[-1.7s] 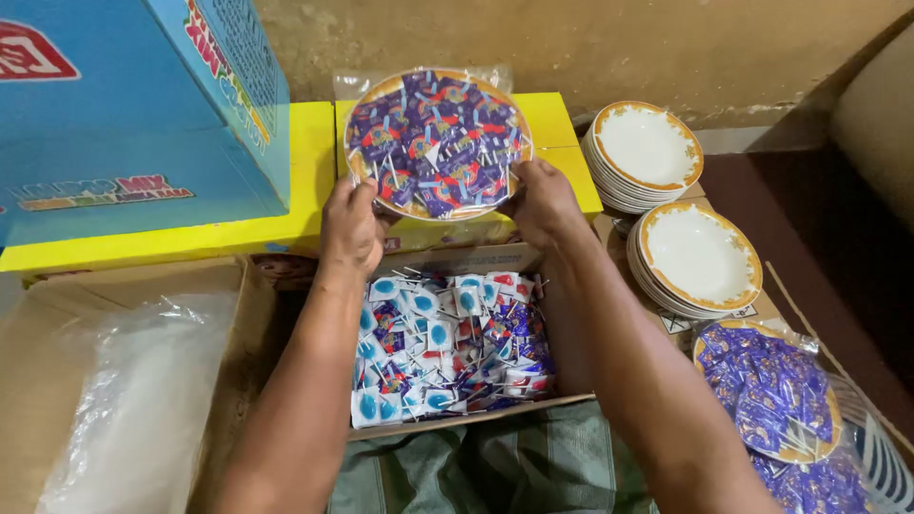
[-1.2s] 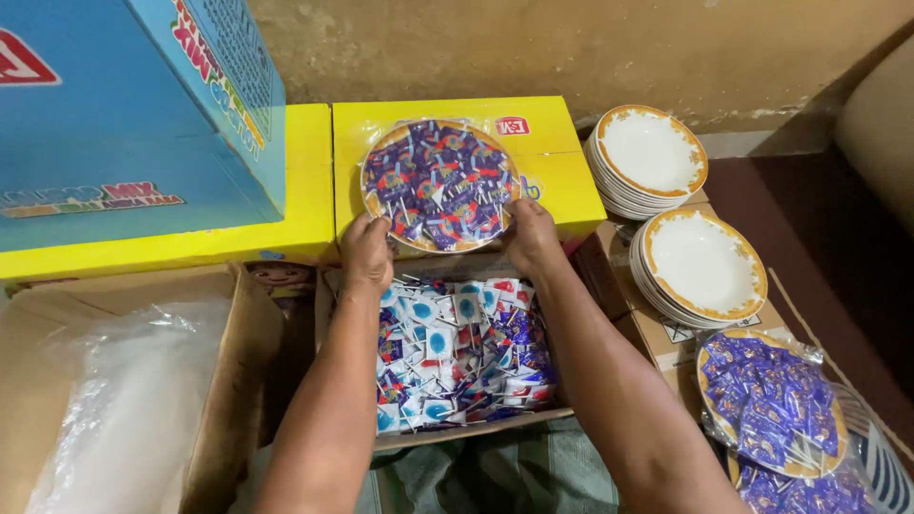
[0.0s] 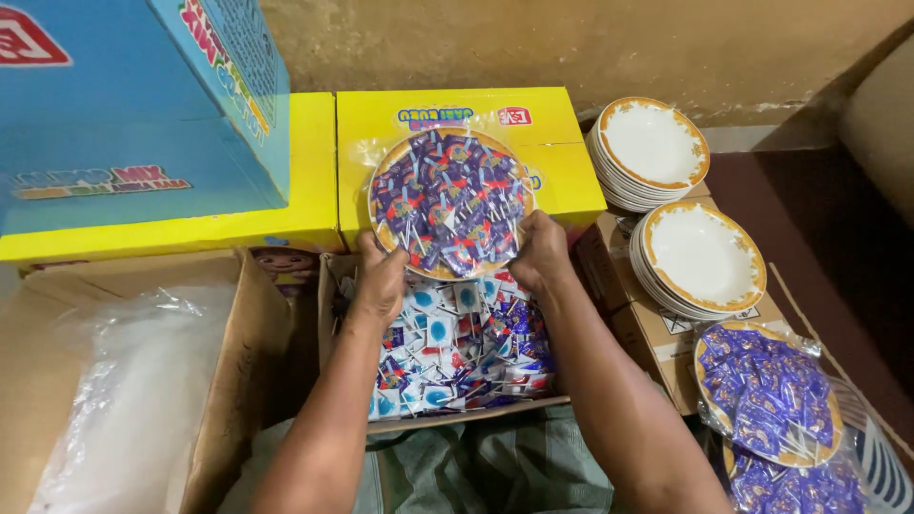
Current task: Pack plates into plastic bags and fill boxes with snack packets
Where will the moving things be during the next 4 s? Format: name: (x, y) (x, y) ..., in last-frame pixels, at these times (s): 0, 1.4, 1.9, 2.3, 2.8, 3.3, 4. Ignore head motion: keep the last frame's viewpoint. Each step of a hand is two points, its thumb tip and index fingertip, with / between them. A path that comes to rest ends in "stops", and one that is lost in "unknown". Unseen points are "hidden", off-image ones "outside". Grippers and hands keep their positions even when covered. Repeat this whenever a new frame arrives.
bagged plate of purple and red lollipops: (451, 201) (482, 335) (556, 352) (771, 434) outside outside outside
left hand: (412, 251)/(390, 232) (373, 305)/(413, 292) (458, 301)/(469, 316) (666, 365)/(686, 366) outside outside (735, 393)/(734, 398)
right hand: (522, 224)/(508, 216) (558, 315)/(555, 233) (627, 340)/(599, 333) (822, 437)/(773, 418) outside outside outside

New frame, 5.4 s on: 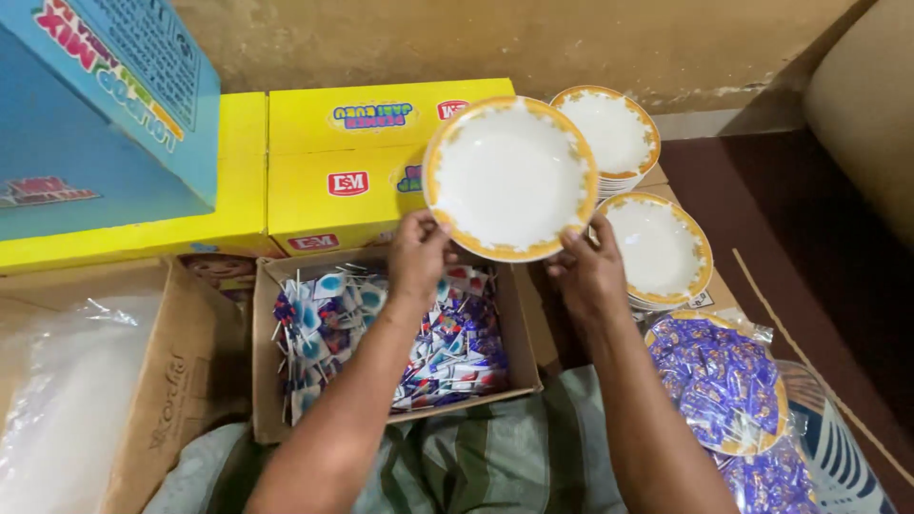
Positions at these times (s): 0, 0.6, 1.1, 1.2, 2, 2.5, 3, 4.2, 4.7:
empty white plate with gold rim: (510, 178) (380, 165) stops
clear plastic bag: hidden hidden hidden hidden (28, 468) outside (221, 250) (299, 303) (343, 282)
left hand: (447, 224)/(439, 215) (336, 205)/(328, 199) (312, 312)/(316, 309) (278, 337)/(279, 329) outside outside (107, 407)/(192, 360) (349, 355)/(355, 352) (300, 336)/(265, 280)
right hand: (567, 231)/(579, 214) (438, 194)/(452, 182) (439, 285)/(440, 284) (438, 297)/(437, 296) (70, 466)/(65, 453) (83, 366)/(94, 360) (369, 180)/(369, 196) (347, 326)/(354, 233) (449, 251)/(442, 255)

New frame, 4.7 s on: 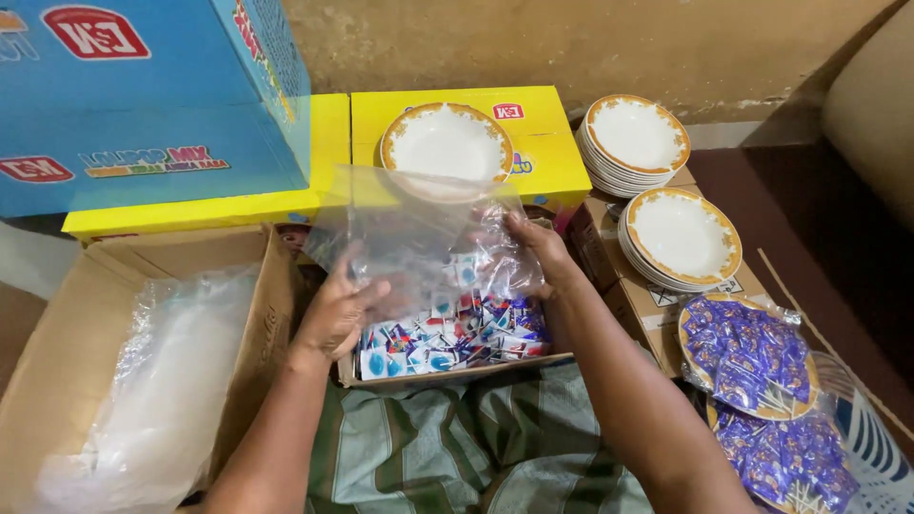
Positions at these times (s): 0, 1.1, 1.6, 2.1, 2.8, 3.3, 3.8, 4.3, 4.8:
empty white plate with gold rim: (446, 151) (528, 163) (561, 276) (477, 318) (469, 324) (454, 298) (447, 316) (444, 336) (444, 335)
clear plastic bag: (421, 243) (402, 233) (419, 192) (412, 200) (413, 208) (406, 206) (433, 223) (443, 259) (442, 308)
left hand: (389, 281)/(354, 240) (332, 235)/(328, 238) (398, 222)/(388, 206) (367, 237)/(374, 236) (380, 254)/(374, 242) (380, 283)/(374, 272) (373, 302)/(375, 303) (375, 325)/(364, 317) (379, 353)/(380, 358)
right hand: (511, 220)/(503, 225) (589, 192)/(596, 189) (623, 264)/(609, 236) (536, 297)/(518, 273) (533, 310)/(519, 280) (518, 322)/(523, 291) (520, 311)/(516, 257) (514, 325)/(513, 314) (510, 336)/(516, 325)

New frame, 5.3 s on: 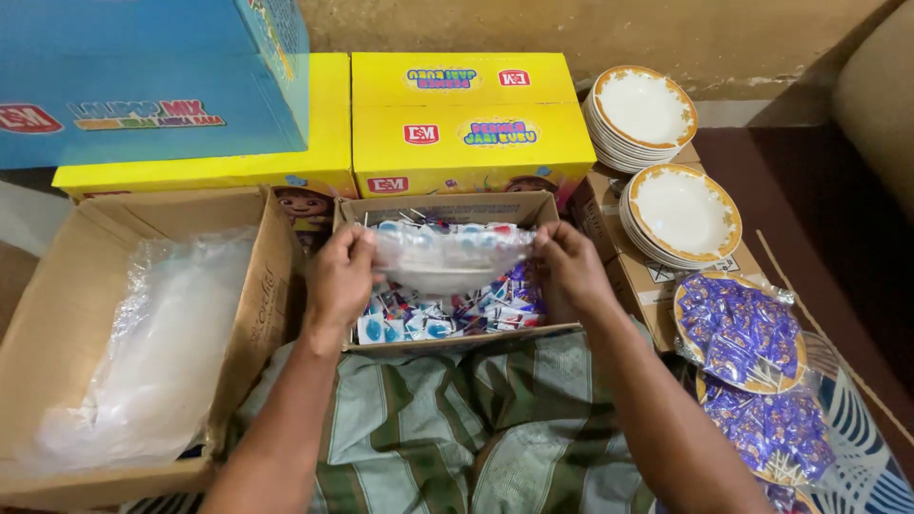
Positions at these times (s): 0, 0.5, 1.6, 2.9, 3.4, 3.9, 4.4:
empty white plate with gold rim: (446, 268) (454, 237) (454, 282) (460, 61) (437, 134) (436, 123) (433, 125)
clear plastic bag: (448, 258) (457, 227) (459, 302) (463, 41) (445, 148) (441, 138) (436, 140)
left hand: (366, 236)/(378, 242) (368, 212)/(379, 219) (402, 337)/(408, 335) outside (393, 149)/(402, 156) (378, 161)/(382, 162) (417, 216)/(391, 186)
right hand: (536, 239)/(535, 242) (563, 193)/(565, 195) (543, 316)/(536, 310) outside/(609, 10) (536, 147)/(532, 137) (532, 156)/(527, 151) (488, 195)/(511, 147)

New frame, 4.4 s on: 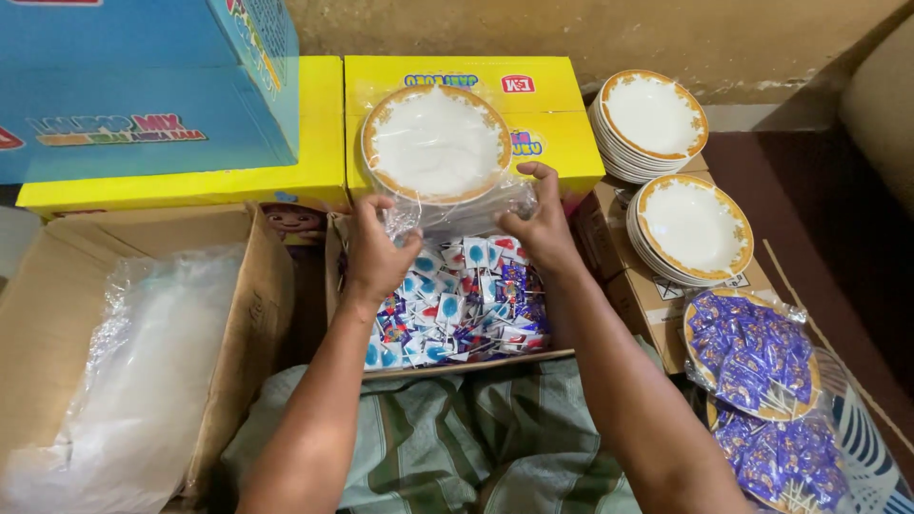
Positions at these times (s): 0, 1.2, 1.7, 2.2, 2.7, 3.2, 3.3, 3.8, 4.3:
left hand: (417, 237)/(389, 207) (382, 222)/(390, 221) (358, 189)/(372, 187) (379, 186)/(365, 180) (368, 177)/(364, 178) (378, 194)/(371, 186) (363, 193)/(355, 191) (375, 194)/(375, 195) (386, 189)/(392, 190)
right hand: (494, 219)/(519, 167) (529, 193)/(522, 189) (512, 175)/(513, 171) (513, 178)/(522, 163) (520, 188)/(521, 166) (508, 191)/(525, 158) (527, 185)/(539, 169) (517, 190)/(520, 183) (525, 176)/(533, 170)

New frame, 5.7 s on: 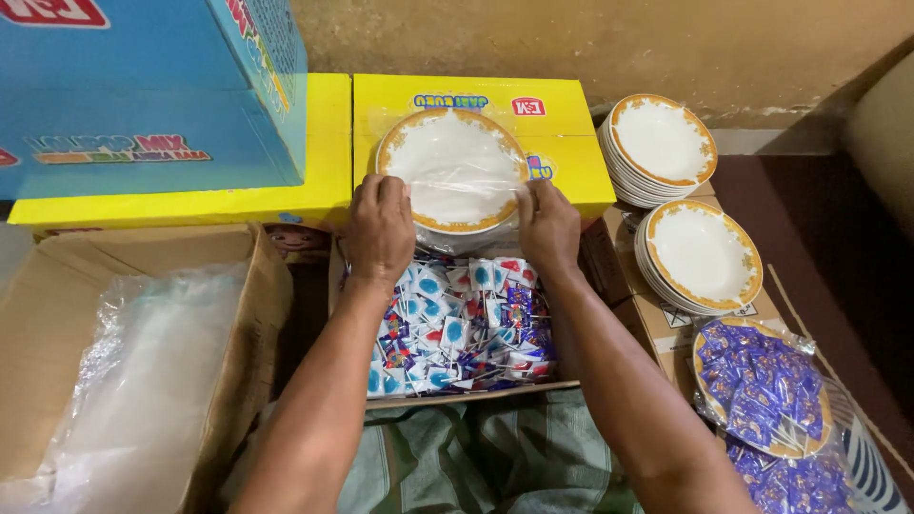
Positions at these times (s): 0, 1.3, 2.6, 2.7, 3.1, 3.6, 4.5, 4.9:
left hand: (406, 186)/(401, 194) (435, 237)/(429, 160) (410, 343)/(410, 336) (416, 349)/(414, 345) (438, 361)/(439, 357) (401, 364)/(406, 370) (415, 366)/(420, 367) (415, 357)/(419, 356)
right hand: (518, 191)/(524, 192) (486, 232)/(478, 149) (511, 327)/(506, 322) (506, 338)/(499, 331) (513, 337)/(509, 327) (506, 350)/(498, 345) (517, 325)/(517, 322) (502, 359)/(503, 352)

